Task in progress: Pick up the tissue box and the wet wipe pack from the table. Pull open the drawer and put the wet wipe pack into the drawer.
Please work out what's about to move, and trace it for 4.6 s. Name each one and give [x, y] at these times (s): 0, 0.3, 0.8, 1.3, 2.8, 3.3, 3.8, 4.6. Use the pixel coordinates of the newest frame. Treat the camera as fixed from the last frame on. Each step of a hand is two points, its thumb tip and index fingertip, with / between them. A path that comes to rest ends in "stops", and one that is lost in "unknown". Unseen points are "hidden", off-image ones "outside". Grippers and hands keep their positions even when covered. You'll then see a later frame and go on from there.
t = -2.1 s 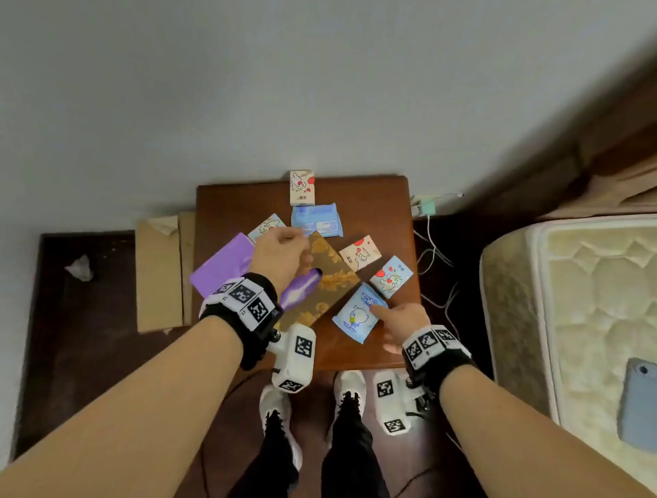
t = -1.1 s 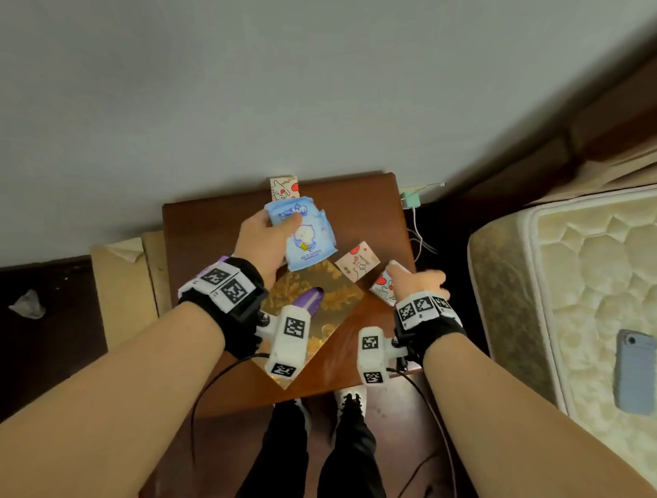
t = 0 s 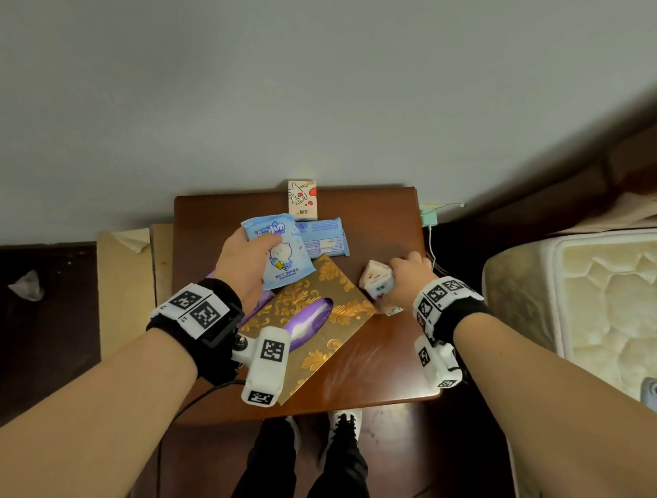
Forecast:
light blue wet wipe pack: [280, 249] [297, 244] [268, 239] [238, 283] [242, 420] [248, 423] outside [254, 451]
cream cartoon pocket tissue packet: [377, 275] [364, 203] [269, 222] [212, 245] [209, 393] [213, 397] [261, 487] [257, 488]
blue cartoon pocket tissue packet: [376, 286] [379, 221] [280, 279] [218, 292] [226, 412] [230, 415] outside [238, 491]
light wooden drawer: hidden hidden hidden hidden [320, 400] [319, 417] [317, 409] [317, 409]
left hand: [280, 236]/[277, 226] [300, 212]/[306, 215] [292, 245]/[285, 223] [224, 264]/[219, 244] [221, 411]/[219, 388] [226, 416]/[221, 390] outside/[262, 479] [247, 455]/[257, 445]
right hand: [373, 311]/[392, 273] [363, 194]/[363, 228] [250, 270]/[289, 230] [392, 262]/[394, 263] [306, 454]/[312, 454] [309, 489]/[311, 488] [275, 474]/[279, 455] [257, 494]/[260, 467]

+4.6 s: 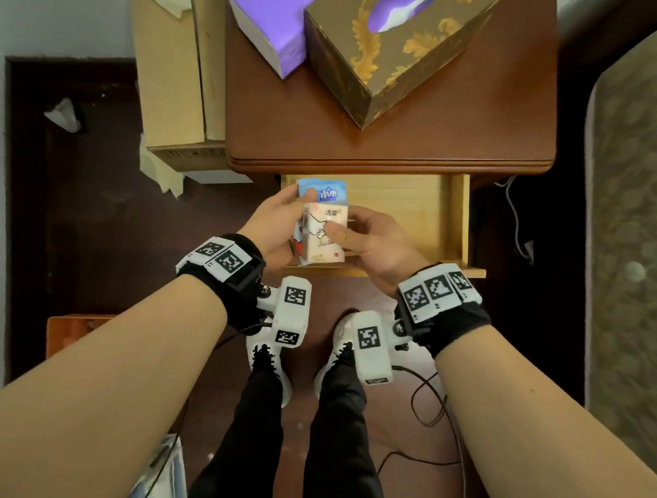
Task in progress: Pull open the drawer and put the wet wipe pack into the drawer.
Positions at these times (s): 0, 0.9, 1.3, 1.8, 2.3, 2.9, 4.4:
light blue wet wipe pack: [322, 195] [259, 266] [260, 277] [260, 276] [261, 273] [290, 217] [530, 2]
cream cartoon pocket tissue packet: [325, 232] [319, 202] [303, 178] [303, 173] hidden hidden hidden
left hand: [315, 195]/[326, 191] [265, 240]/[265, 254] [262, 254]/[271, 257] [264, 253]/[269, 258] [264, 250]/[270, 258] [278, 226]/[290, 209] outside
right hand: [328, 228]/[328, 218] [310, 200]/[322, 203] [314, 188]/[318, 161] [307, 193]/[303, 190] [313, 180]/[306, 169] [292, 221]/[295, 215] outside

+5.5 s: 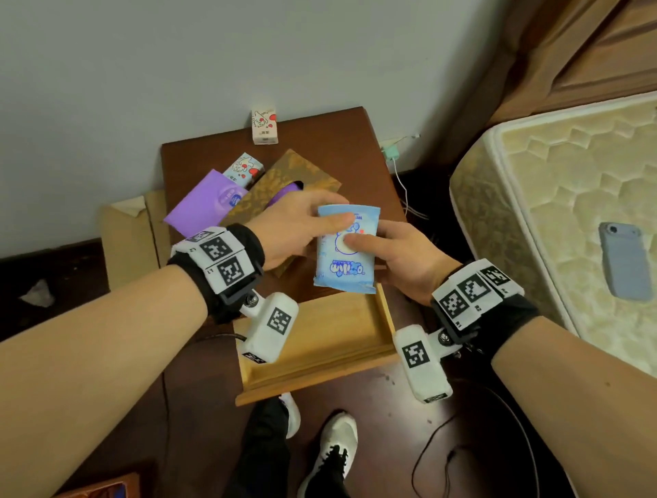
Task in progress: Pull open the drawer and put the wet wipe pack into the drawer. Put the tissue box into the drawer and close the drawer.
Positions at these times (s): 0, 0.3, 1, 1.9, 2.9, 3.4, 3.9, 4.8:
light blue wet wipe pack: [346, 249] [322, 322] [264, 323] [256, 320] hidden hidden hidden hidden
light blue wet wipe pack: [346, 247] [321, 318] [266, 320] [257, 316] [254, 328] stops
cream cartoon pocket tissue packet: [265, 126] [265, 126] [265, 126] [265, 126] [265, 126] [260, 122] [259, 126] [244, 148]
blue cartoon pocket tissue packet: [243, 169] [243, 169] [243, 169] [243, 169] [243, 169] [244, 178] [244, 166] [237, 126]
left hand: [350, 218]/[350, 206] [319, 295]/[321, 291] [241, 351]/[236, 337] [239, 358]/[237, 336] [229, 145]/[221, 147] [263, 165]/[244, 160] [251, 163]/[240, 150] [227, 108]/[237, 116]
right hand: [346, 238]/[341, 237] [317, 312]/[320, 313] [258, 319]/[270, 320] [255, 309]/[262, 312] [295, 142]/[294, 145] [239, 109]/[265, 122] [257, 124]/[274, 120] [224, 125]/[242, 142]

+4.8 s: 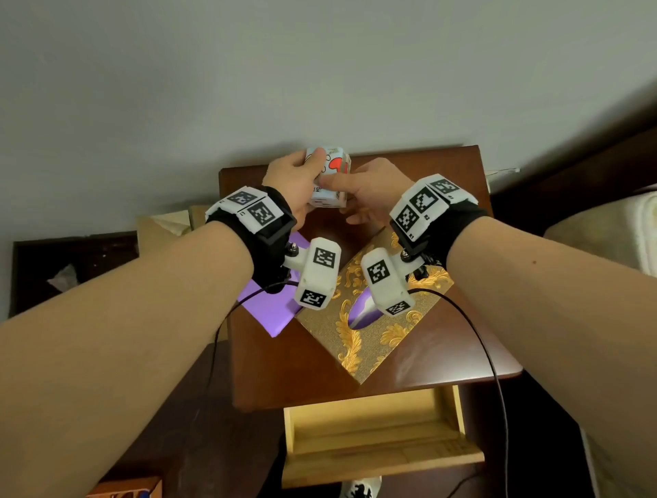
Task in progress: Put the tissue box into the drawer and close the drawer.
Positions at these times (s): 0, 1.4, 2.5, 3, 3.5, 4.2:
cream cartoon pocket tissue packet: [331, 199] [445, 454] [420, 448] [385, 415] [371, 404] [336, 436]
blue cartoon pocket tissue packet: [328, 174] [448, 377] [431, 412] [402, 386] [393, 377] [345, 416]
purple soft tissue pack: [274, 296] [282, 444] [369, 381] [351, 372] stops
light wooden drawer: [377, 433] [377, 433] [377, 433] [375, 419] [371, 418] [366, 440]
left hand: [322, 151]/[328, 157] outside/[292, 443] [360, 396]/[357, 398] [300, 460]/[297, 464] [293, 456]/[291, 446] [297, 468]/[299, 470]
right hand: [317, 179]/[331, 194] [450, 403]/[431, 394] [424, 421]/[417, 418] [393, 395]/[380, 384] [385, 389]/[371, 371] [342, 430]/[349, 419]

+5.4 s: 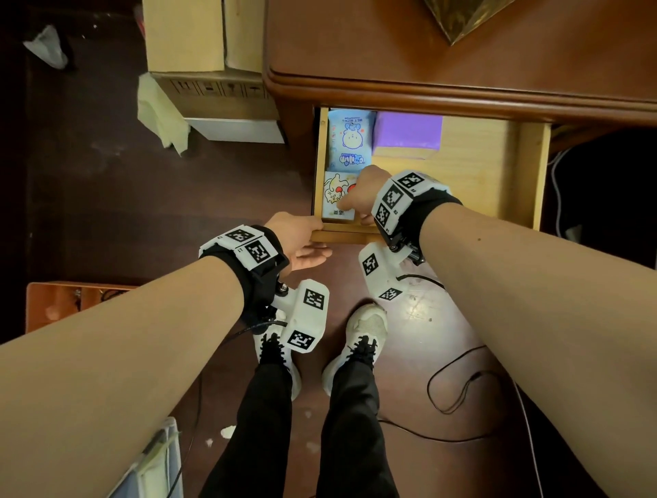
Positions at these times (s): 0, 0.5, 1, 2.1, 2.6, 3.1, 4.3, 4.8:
brown and gold tissue box: [464, 15] [464, 15] outside [606, 167] [502, 221] [489, 180] [491, 171] [491, 171]
light wooden drawer: [431, 180] [431, 180] [431, 180] [431, 180] [431, 180] [431, 180] [450, 187] [444, 156]
left hand: [323, 225]/[326, 232] [318, 101]/[342, 114] outside outside [538, 191]/[505, 215] [510, 147]/[474, 165] [373, 224]/[388, 250] unknown
right hand: [335, 205]/[352, 201] [502, 127]/[510, 128] outside outside [618, 229]/[572, 248] [560, 184]/[543, 178] [551, 243]/[548, 259] unknown

